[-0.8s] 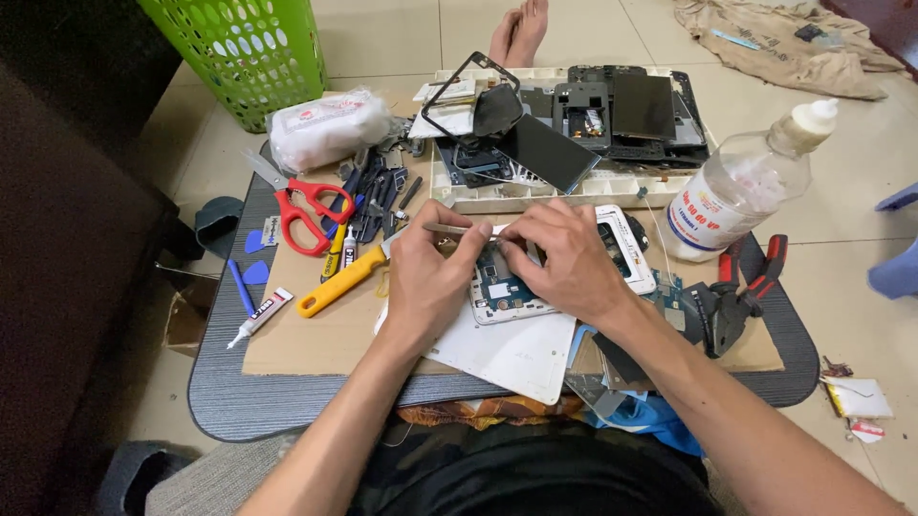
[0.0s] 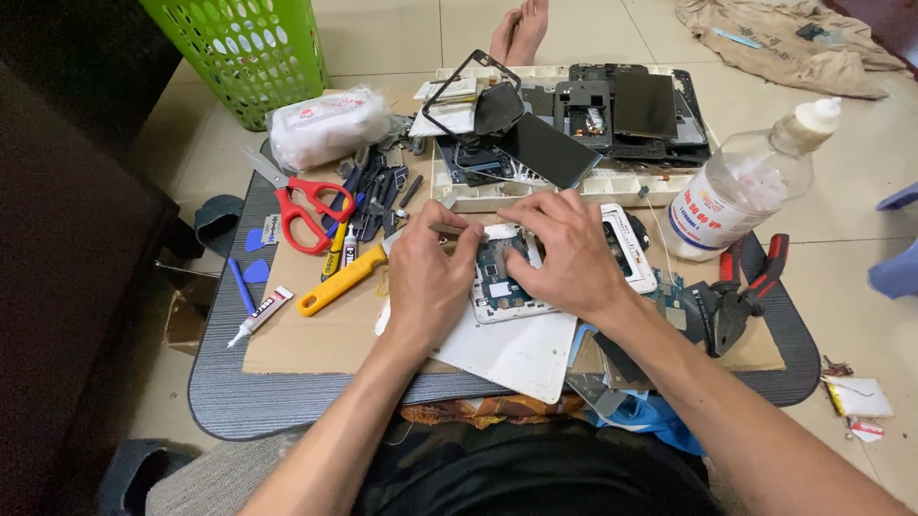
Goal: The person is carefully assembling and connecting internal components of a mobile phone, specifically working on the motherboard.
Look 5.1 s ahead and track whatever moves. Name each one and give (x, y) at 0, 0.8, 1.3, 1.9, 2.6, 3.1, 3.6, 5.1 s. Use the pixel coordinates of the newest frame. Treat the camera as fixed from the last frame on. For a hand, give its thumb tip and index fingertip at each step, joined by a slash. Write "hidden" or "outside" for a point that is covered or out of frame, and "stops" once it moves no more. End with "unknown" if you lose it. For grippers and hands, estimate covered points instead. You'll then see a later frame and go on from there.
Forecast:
metal tweezers: (453, 231) (465, 239) (461, 241) (466, 241) (473, 240) (471, 240) (477, 240) (463, 229)
left hand: (472, 226)/(464, 227) (482, 237)/(476, 236) (475, 232)/(471, 235) (483, 237)/(475, 236) (490, 236)/(484, 237) (493, 238)/(482, 238) (492, 237)/(486, 239) (486, 225)/(478, 228)

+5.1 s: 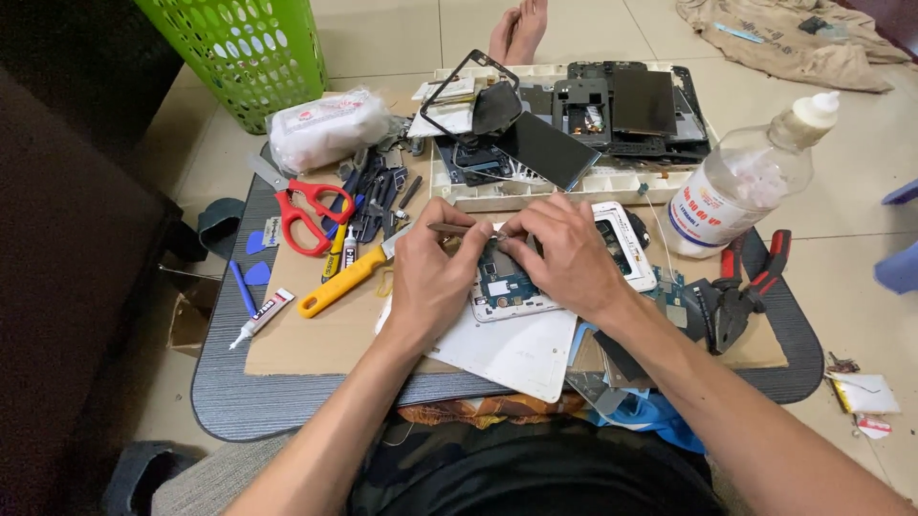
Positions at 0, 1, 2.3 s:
right hand: (505, 239)/(503, 237) (507, 228)/(501, 232) (519, 221)/(505, 213)

